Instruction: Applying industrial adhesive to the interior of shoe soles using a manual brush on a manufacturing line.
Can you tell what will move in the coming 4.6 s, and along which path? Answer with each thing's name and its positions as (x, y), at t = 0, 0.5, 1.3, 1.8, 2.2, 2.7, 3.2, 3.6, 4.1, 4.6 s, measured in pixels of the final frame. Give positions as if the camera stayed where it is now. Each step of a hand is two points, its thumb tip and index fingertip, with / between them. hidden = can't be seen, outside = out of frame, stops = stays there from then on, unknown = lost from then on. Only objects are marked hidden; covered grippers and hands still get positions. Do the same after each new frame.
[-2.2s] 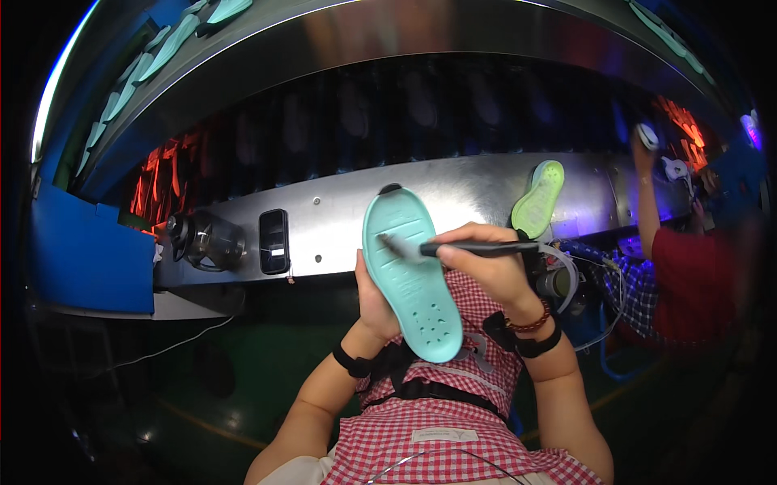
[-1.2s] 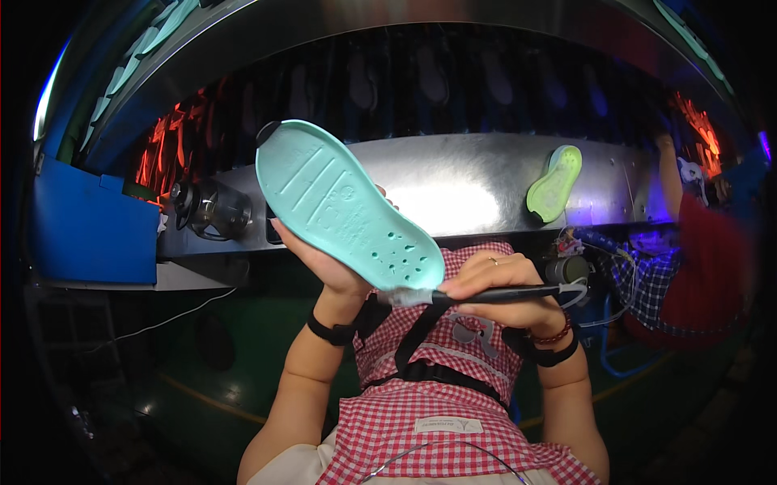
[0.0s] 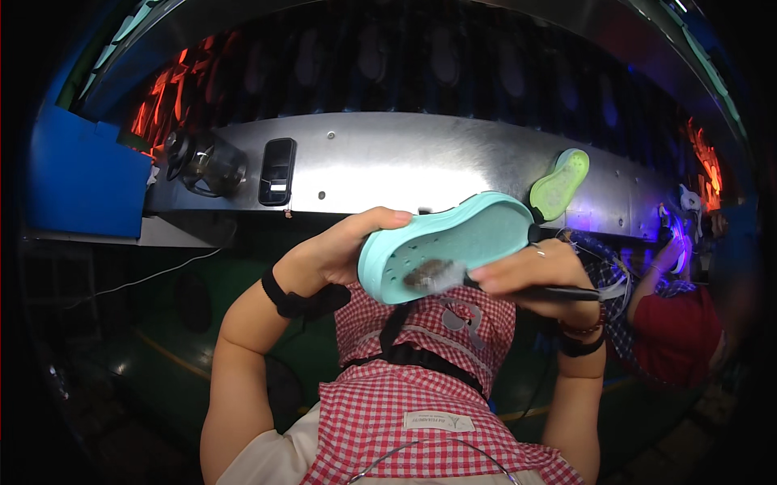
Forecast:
black-handled glue brush: (500, 285) (497, 300) (485, 279) (465, 312) (476, 275) (467, 271) (463, 272) (467, 308) (483, 300) (503, 267)
turquoise shoe sole: (447, 246) (410, 227) (382, 225) (350, 201) (347, 189) (381, 163) (414, 141) (460, 221) (436, 248) (421, 238)
left hand: (407, 218)/(433, 240) (333, 205)/(382, 204) (315, 186)/(404, 180) (264, 182)/(355, 142) (257, 165)/(361, 125) unknown
right hand: (500, 313)/(490, 303) (489, 312)/(485, 301) (465, 289)/(460, 267) (452, 327)/(442, 312) (471, 293)/(464, 274) (457, 286)/(452, 262) (451, 285)/(447, 263) (462, 324)/(450, 311) (483, 308)/(467, 300) (496, 285)/(485, 271)

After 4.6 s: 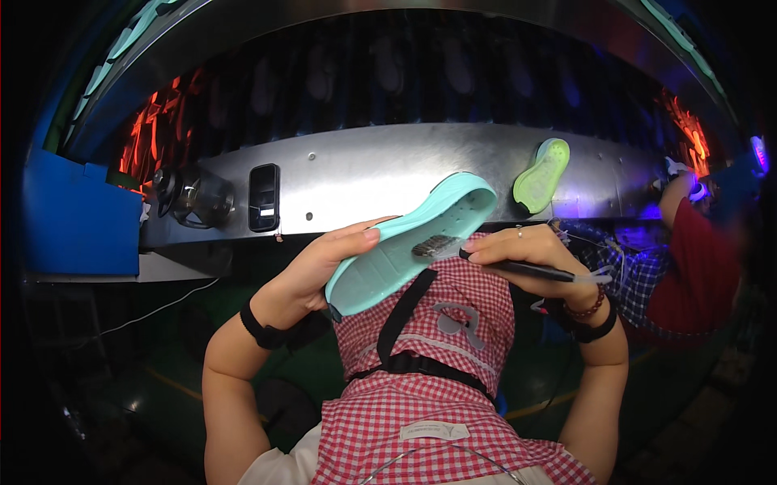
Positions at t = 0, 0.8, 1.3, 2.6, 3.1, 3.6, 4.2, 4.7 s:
black-handled glue brush: (493, 259) (463, 260) (453, 234) (521, 204) (512, 223) (516, 209) (515, 197) (454, 178)
turquoise shoe sole: (410, 245) (418, 215) (403, 220) outside stops
turquoise shoe sole: hidden hidden hidden outside outside outside (362, 175) (416, 229)
left hand: (383, 229)/(406, 222) (373, 217)/(409, 209) (372, 222)/(404, 214) outside outside outside (313, 164)/(379, 159) (364, 199)/(424, 194)
right hand: (489, 279)/(475, 266) (454, 263)/(448, 247) (442, 223)/(443, 207) (516, 209)/(517, 194) (509, 222)/(509, 212) (520, 212)/(517, 204) (518, 201)/(515, 188) (445, 178)/(440, 167)

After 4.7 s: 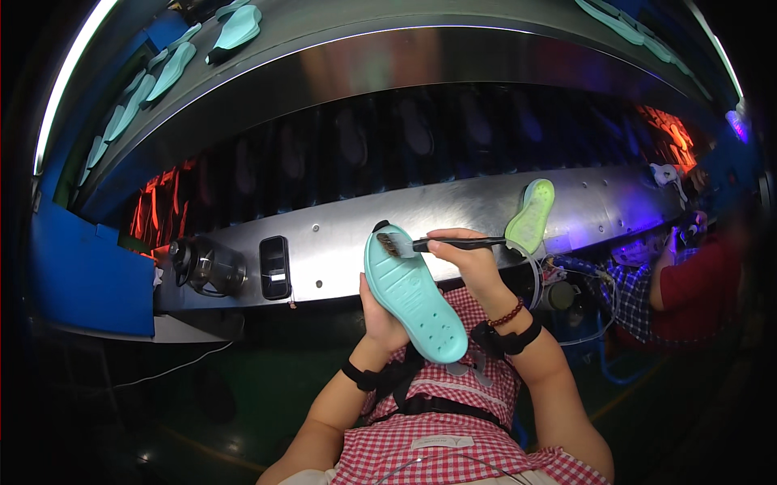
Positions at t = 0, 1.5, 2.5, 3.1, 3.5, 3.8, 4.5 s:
black-handled glue brush: (442, 244) (473, 296) (461, 339) (478, 348) (494, 328) (494, 347) (457, 357)
turquoise shoe sole: (413, 295) (353, 266) (418, 249) (439, 307) (418, 300) (394, 294) (367, 288)
left hand: (362, 271)/(416, 260) (280, 277)/(340, 224) (363, 284)/(405, 263) (407, 303)/(432, 304) (359, 296)/(395, 295) (312, 275)/(363, 270) (306, 276)/(366, 252)
right hand: (433, 246)/(428, 235) (463, 311)/(458, 290) (455, 354)/(442, 337) (479, 358)/(464, 352) (490, 341)/(476, 329) (488, 362)/(480, 348) (444, 356)/(439, 347)

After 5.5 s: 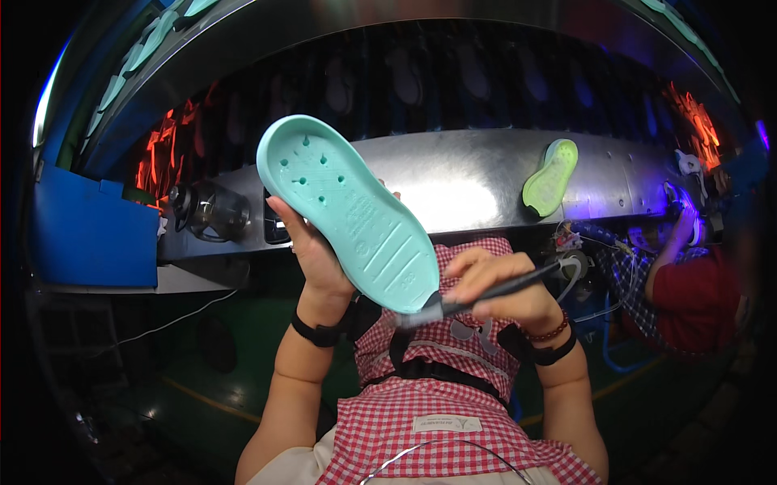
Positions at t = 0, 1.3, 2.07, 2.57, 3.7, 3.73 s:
black-handled glue brush: (476, 297) (473, 312) (497, 305) (465, 272) (489, 282) (513, 272)
turquoise shoe sole: (348, 216) (434, 192) (435, 262) (440, 232) (398, 183) (393, 167)
left hand: (265, 202)/(346, 163) (363, 201)/(414, 197) (404, 247)/(425, 255) (395, 223)/(428, 225) (332, 191)/(377, 184) (315, 174)/(370, 166)
right hand: (471, 316)/(461, 299) (463, 332)/(454, 311) (496, 312)/(477, 304) (466, 279)/(451, 263) (479, 285)/(469, 264) (511, 277)/(499, 253)

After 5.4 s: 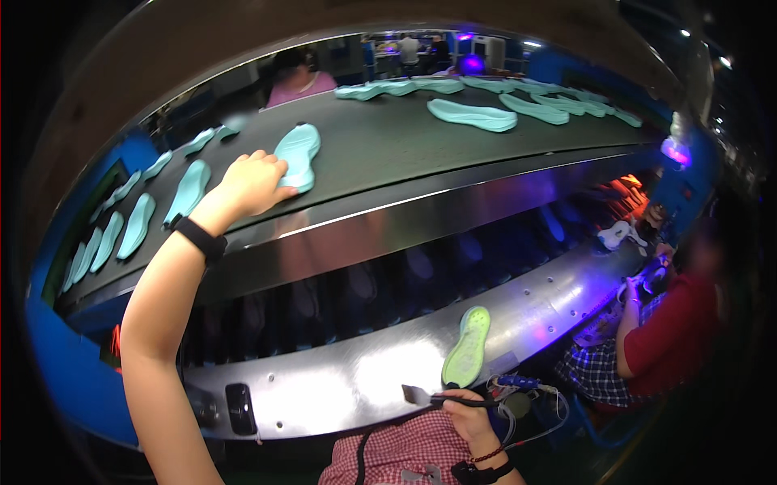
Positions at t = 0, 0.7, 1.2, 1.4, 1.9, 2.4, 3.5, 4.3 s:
black-handled glue brush: (447, 399) (402, 426) (364, 419) (369, 458) (373, 471) (378, 470) (380, 484) (394, 463)
turquoise shoe sole: (297, 156) (337, 436) (358, 441) (339, 432) (343, 447) (300, 431) (357, 423) (348, 450)
left hand: (292, 190)/(275, 178) (301, 425)/(346, 418) (305, 429)/(341, 411) (292, 425)/(327, 407) (291, 426)/(336, 414) (242, 429)/(277, 396) (317, 436)/(352, 431) (290, 446)/(329, 443)
right hand: (445, 404)/(443, 393) (401, 430)/(393, 418) (353, 426)/(348, 416) (363, 463)/(352, 452) (363, 479)/(351, 468) (374, 482)/(359, 470) outside (400, 475)/(385, 468)

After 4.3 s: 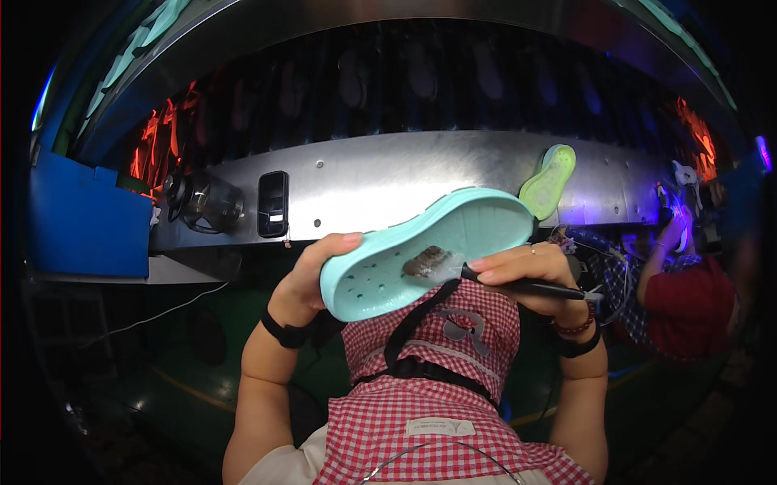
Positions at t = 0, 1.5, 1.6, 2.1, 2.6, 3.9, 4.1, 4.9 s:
black-handled glue brush: (493, 278) (463, 308) (483, 283) (463, 268) (464, 283) (483, 319) (485, 306) (485, 283)
turquoise shoe sole: (427, 251) (350, 220) (348, 216) (380, 177) (398, 171) (443, 258) (439, 266) (420, 240)
left hand: (353, 233)/(399, 239) (276, 214)/(352, 170) (269, 212)/(345, 166) (317, 217)/(389, 178) (334, 218)/(393, 188) (413, 240)/(439, 241) (414, 251)/(437, 250) (388, 235)/(414, 227)
right hand: (493, 298)/(482, 282) (452, 326)/(440, 307) (468, 304)/(460, 280) (462, 281)/(448, 265) (451, 301)/(443, 278) (476, 328)/(457, 323) (490, 316)/(469, 311) (484, 301)/(465, 282)

